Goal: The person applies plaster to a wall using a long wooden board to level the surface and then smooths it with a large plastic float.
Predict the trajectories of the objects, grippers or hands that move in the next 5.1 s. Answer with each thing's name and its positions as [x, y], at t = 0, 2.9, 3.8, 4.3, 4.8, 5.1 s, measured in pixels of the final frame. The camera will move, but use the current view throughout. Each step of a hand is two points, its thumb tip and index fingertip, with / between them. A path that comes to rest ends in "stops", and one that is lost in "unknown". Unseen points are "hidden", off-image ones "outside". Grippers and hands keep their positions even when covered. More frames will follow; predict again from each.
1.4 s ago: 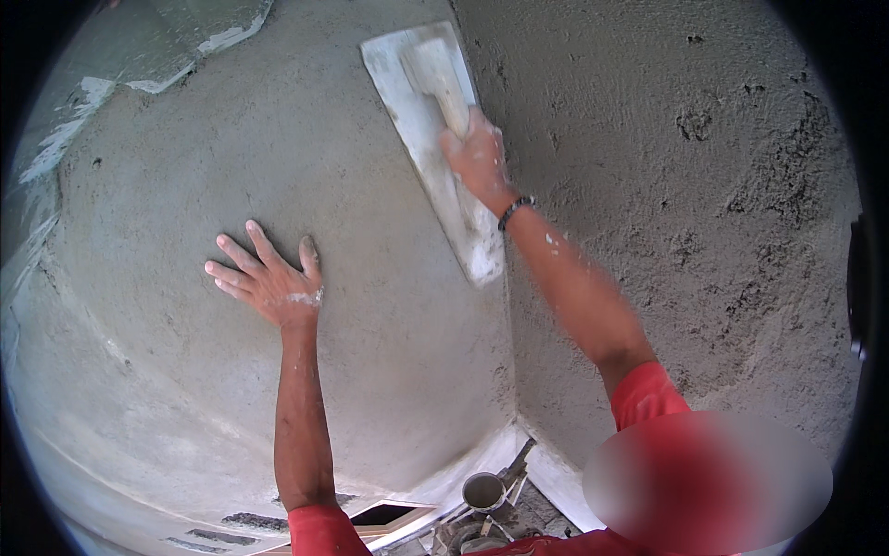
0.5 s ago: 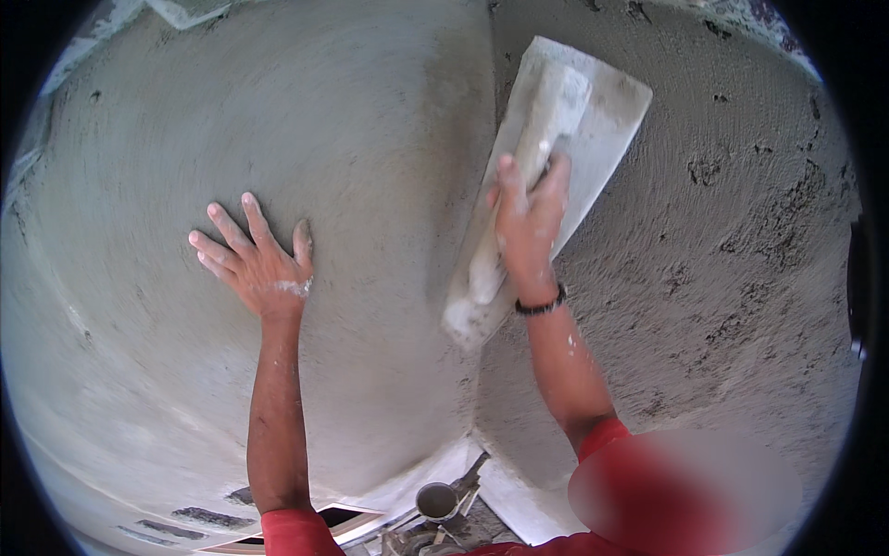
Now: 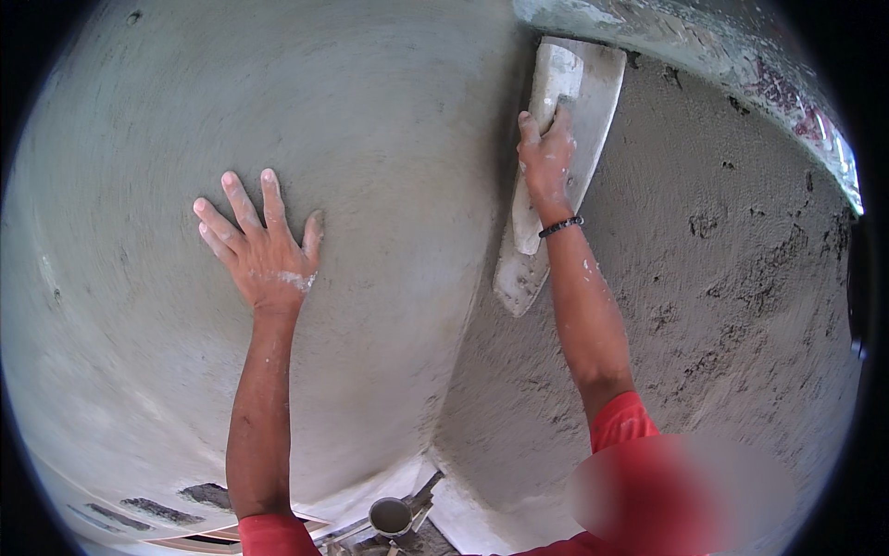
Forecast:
large white plastic float: [558, 167] [540, 439] [520, 276] [479, 364] [491, 497] [506, 540]
left hand: [313, 218]/[271, 170] [298, 205]/[261, 166] [307, 206]/[269, 161] unknown
right hand: [524, 116]/[550, 110] [516, 449]/[526, 433] [498, 256]/[513, 253] [454, 369]/[472, 368] [478, 514]/[484, 502] outside/[508, 549]

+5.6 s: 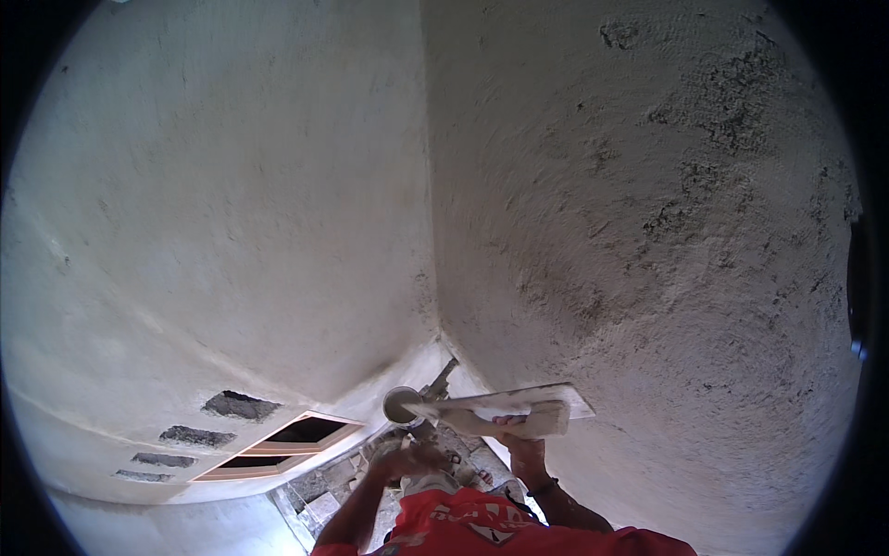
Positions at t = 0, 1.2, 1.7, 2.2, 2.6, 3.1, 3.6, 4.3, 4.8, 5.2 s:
large white plastic float: [503, 410] [456, 143] [541, 252] [525, 177] [683, 258] [706, 252] [564, 348] [465, 339] [330, 106] [397, 178]
left hand: [427, 457]/[434, 442] [458, 178]/[449, 181] [547, 293]/[536, 283] [534, 203]/[531, 216] [664, 329]/[637, 310] [693, 324]/[663, 311] [574, 386]/[559, 379] [474, 420]/[460, 401] [223, 160]/[181, 132] [226, 160]/[182, 133]
right hand: [500, 437]/[510, 424] [509, 442]/[513, 434] [537, 440]/[541, 434] [550, 461]/[554, 453] [563, 451]/[566, 443] [559, 471]/[561, 463] [578, 458]/[580, 452] [479, 397]/[491, 386] [344, 156]/[364, 148] [400, 229]/[421, 220]

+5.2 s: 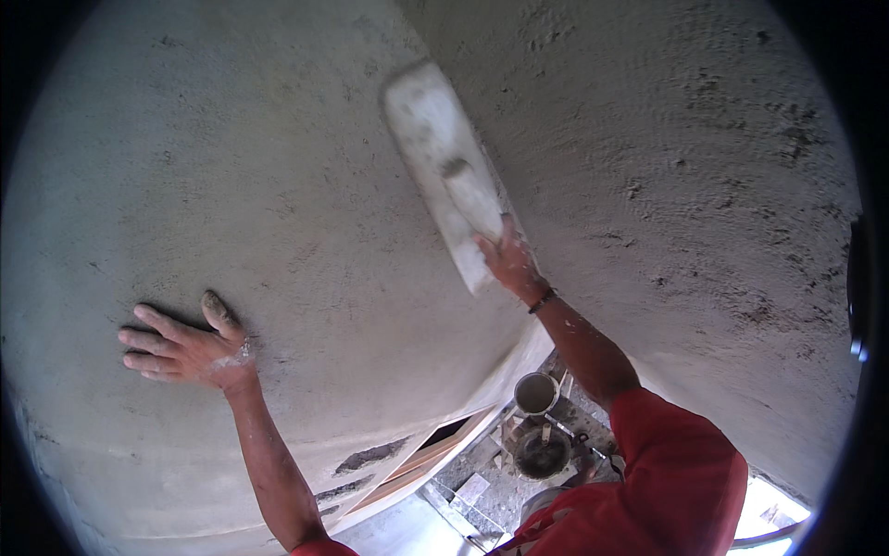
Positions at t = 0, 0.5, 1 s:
large white plastic float: [447, 174] [425, 192] [457, 170]

